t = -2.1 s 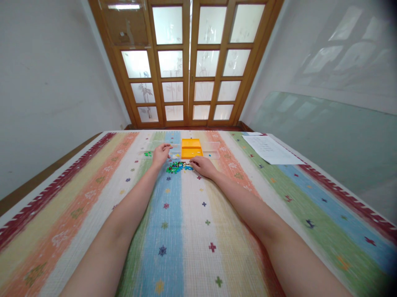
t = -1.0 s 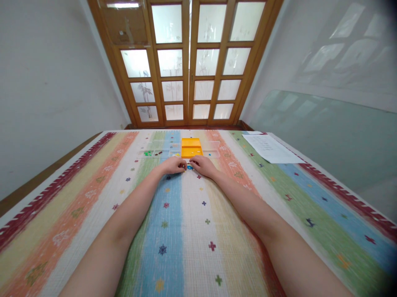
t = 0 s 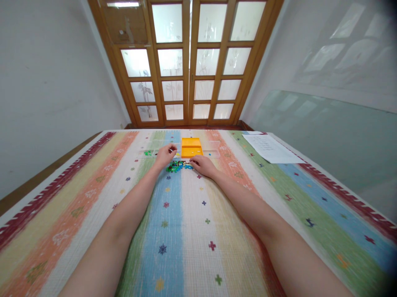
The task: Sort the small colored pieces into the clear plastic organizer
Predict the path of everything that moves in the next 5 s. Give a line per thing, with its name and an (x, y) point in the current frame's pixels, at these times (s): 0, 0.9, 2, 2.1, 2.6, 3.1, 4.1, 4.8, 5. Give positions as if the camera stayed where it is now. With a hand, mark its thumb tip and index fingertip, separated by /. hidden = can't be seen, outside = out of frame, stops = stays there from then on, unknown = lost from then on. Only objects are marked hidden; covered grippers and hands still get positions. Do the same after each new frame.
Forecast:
small yellow piece: hidden hidden hidden hidden (182, 167) (182, 167) (184, 164) (172, 151) (172, 149)
left hand: (176, 151)/(177, 151) (170, 150)/(172, 149) (177, 157)/(179, 158) (180, 162)/(181, 163) (180, 168)/(184, 168) (180, 169)/(183, 169) (183, 164)/(184, 165) (171, 150)/(172, 150) (171, 150)/(172, 150)

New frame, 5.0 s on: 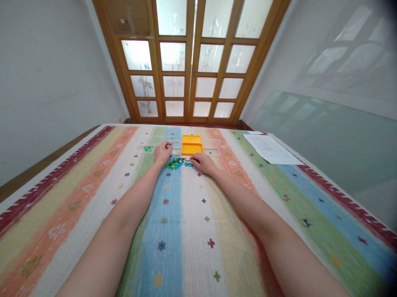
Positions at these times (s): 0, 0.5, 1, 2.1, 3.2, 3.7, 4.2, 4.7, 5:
small yellow piece: hidden hidden (184, 163) (184, 164) (180, 152) (171, 147) hidden hidden hidden
left hand: (171, 146)/(172, 146) (179, 155)/(180, 155) (183, 164)/(186, 163) (183, 164)/(185, 164) (180, 153)/(180, 152) (171, 147)/(171, 146) (169, 146)/(170, 143) (172, 150)/(174, 145) (181, 158)/(183, 158)

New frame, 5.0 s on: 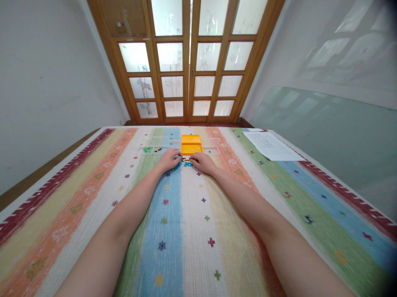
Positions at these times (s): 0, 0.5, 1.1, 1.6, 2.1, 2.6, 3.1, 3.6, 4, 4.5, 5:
small yellow piece: hidden (184, 163) (184, 163) (172, 148) hidden hidden hidden hidden hidden hidden hidden
small yellow piece: hidden hidden hidden hidden hidden hidden hidden hidden (182, 164) (182, 164) (177, 152)
left hand: (181, 158)/(182, 158) (183, 164)/(186, 164) (183, 164)/(185, 163) (173, 148)/(172, 147) (170, 146)/(170, 143) (172, 151)/(174, 144) (172, 151)/(174, 143) (180, 160)/(182, 160) (181, 165)/(183, 165) (179, 165)/(183, 165) (177, 155)/(178, 153)

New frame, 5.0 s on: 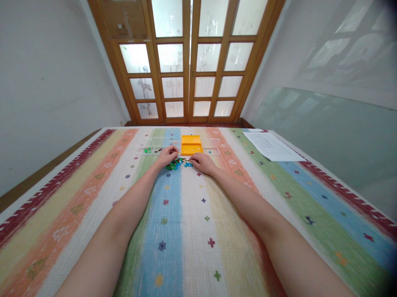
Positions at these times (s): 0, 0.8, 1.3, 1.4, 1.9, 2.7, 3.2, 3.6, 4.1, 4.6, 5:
small orange piece: hidden hidden hidden hidden hidden hidden hidden (192, 160) (191, 161) (193, 157) (197, 151)
left hand: (177, 155)/(178, 154) (170, 147)/(171, 144) (172, 149)/(173, 143) (172, 149)/(173, 143) (175, 154)/(177, 151) (176, 161)/(184, 153) (174, 159)/(180, 153) (176, 159)/(182, 154) (175, 158)/(180, 157) stops
right hand: (191, 161)/(190, 163) (191, 161)/(190, 162) (191, 161)/(190, 163) (191, 161)/(190, 162) (191, 161)/(190, 162) (192, 160)/(188, 158) (189, 168)/(182, 163) (196, 161)/(192, 162) (194, 163)/(191, 163) (195, 159)/(193, 159) (199, 152)/(197, 152)

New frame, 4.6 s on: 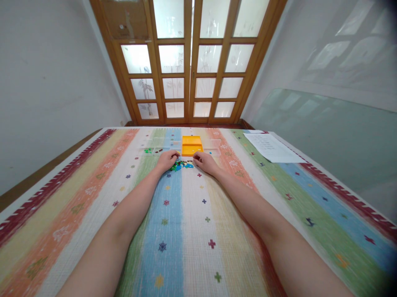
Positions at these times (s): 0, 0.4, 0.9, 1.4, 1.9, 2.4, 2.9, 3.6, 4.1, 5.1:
small orange piece: (194, 158) (197, 152) (200, 145) (193, 143) hidden hidden hidden hidden hidden hidden
small orange piece: hidden hidden hidden hidden hidden hidden (184, 162) (190, 147) (195, 143) hidden
left hand: (175, 157)/(180, 157) (175, 157)/(180, 157) (175, 158)/(181, 157) (176, 158)/(181, 159) (179, 159)/(182, 158) (185, 168)/(187, 161) (181, 167)/(184, 162) (174, 163)/(179, 159) (175, 162)/(179, 162) (172, 158)/(174, 160)
right hand: (196, 160)/(194, 160) (200, 153)/(197, 153) (201, 146)/(200, 144) (195, 144)/(193, 142) (195, 145)/(193, 140) (190, 159)/(188, 160) (186, 164)/(184, 165) (191, 147)/(190, 148) (197, 145)/(196, 145) (177, 163)/(177, 162)

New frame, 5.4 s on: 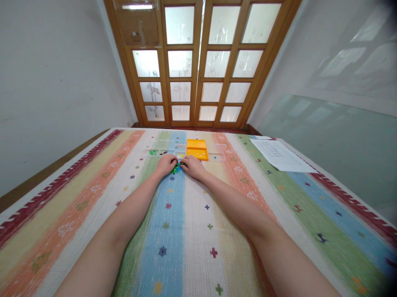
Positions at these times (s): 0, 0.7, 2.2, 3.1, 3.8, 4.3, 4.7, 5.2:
small orange piece: hidden (183, 164) (183, 164) (201, 148) (202, 150) (201, 150) hidden hidden
right hand: (181, 166)/(181, 165) (187, 165)/(183, 165) (183, 166)/(184, 167) (203, 150)/(201, 150) (203, 151)/(202, 150) (202, 151)/(201, 150) (199, 153)/(198, 153) (198, 154)/(196, 154)

